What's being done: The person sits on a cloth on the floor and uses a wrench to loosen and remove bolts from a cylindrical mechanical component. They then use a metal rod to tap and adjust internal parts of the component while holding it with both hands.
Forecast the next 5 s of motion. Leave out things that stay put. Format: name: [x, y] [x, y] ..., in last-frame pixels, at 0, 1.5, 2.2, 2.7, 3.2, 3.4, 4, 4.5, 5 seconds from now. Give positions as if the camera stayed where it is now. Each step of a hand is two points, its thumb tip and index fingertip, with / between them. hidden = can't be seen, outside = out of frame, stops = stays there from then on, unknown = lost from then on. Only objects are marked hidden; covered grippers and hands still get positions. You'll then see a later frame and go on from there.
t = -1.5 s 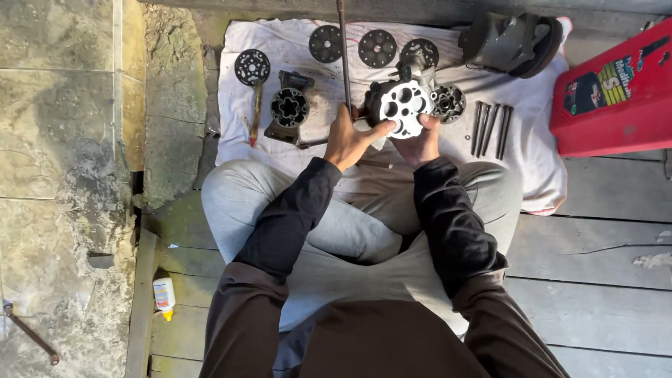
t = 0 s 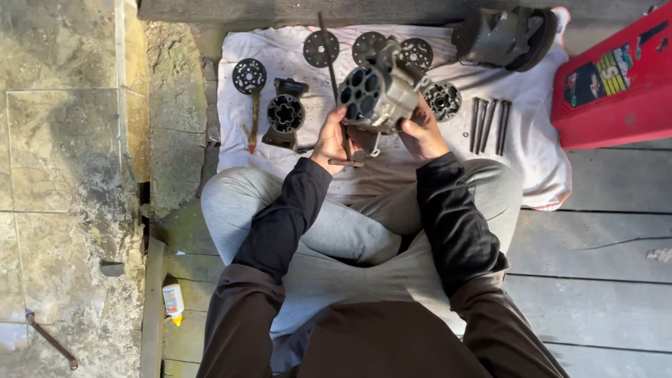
left hand: [342, 101]/[362, 107] [334, 96]/[345, 114] [323, 90]/[330, 107] [248, 83]/[250, 78] [236, 109]/[235, 117] [238, 113]/[236, 122] [244, 118]/[236, 119] [234, 117]/[221, 98] [241, 122]/[232, 116]
right hand: [403, 125]/[406, 85] [392, 130]/[414, 96] [429, 109]/[400, 96] [438, 106]/[396, 95] [428, 99]/[399, 92] [425, 100]/[397, 91] [416, 110]/[390, 96] [415, 112]/[388, 95] [413, 128]/[409, 97]

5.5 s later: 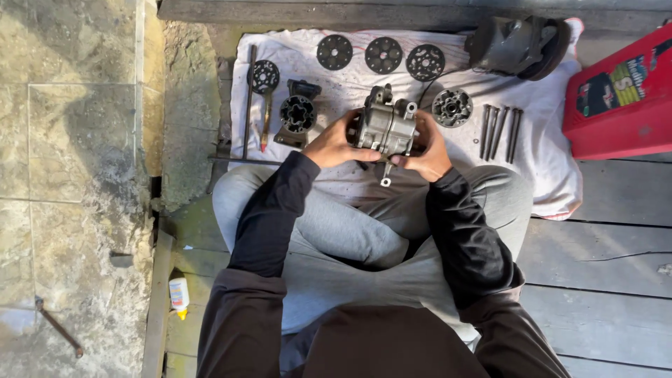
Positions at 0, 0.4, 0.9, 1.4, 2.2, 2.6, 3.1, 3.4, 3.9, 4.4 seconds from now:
left hand: [383, 155]/[369, 109] [396, 153]/[373, 103] [396, 154]/[375, 102] [394, 153]/[377, 106] [389, 117]/[386, 127] [389, 118]/[380, 136] [384, 111]/[379, 126] [388, 116]/[384, 133] [386, 119]/[383, 129] [391, 140]/[388, 119]
right hand: [393, 163]/[410, 113] [409, 131]/[419, 111] [392, 131]/[414, 113] [380, 134]/[422, 111] [411, 114]/[394, 122] [413, 115]/[389, 129] [424, 110]/[399, 118] [421, 113]/[399, 120] [422, 115]/[398, 121] [411, 138]/[413, 118]

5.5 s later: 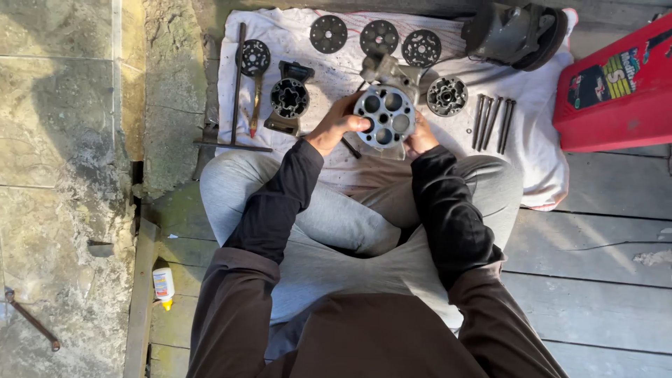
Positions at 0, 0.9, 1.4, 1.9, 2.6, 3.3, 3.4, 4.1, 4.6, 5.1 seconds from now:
left hand: [369, 124]/[380, 100] [362, 113]/[370, 121] [353, 100]/[367, 111] [351, 103]/[364, 108] [382, 129]/[374, 95] [369, 109]/[378, 111] [368, 111]/[378, 112] [360, 102]/[365, 112] [361, 104]/[374, 118] [366, 99]/[361, 123]
right hand: [394, 114]/[393, 104] [401, 149]/[399, 151] [395, 128]/[390, 117] [392, 125]/[390, 120] [407, 126]/[398, 104] [429, 131]/[413, 108] [431, 130]/[415, 106] [436, 121]/[399, 101] [449, 121]/[408, 99] [450, 118]/[402, 99]

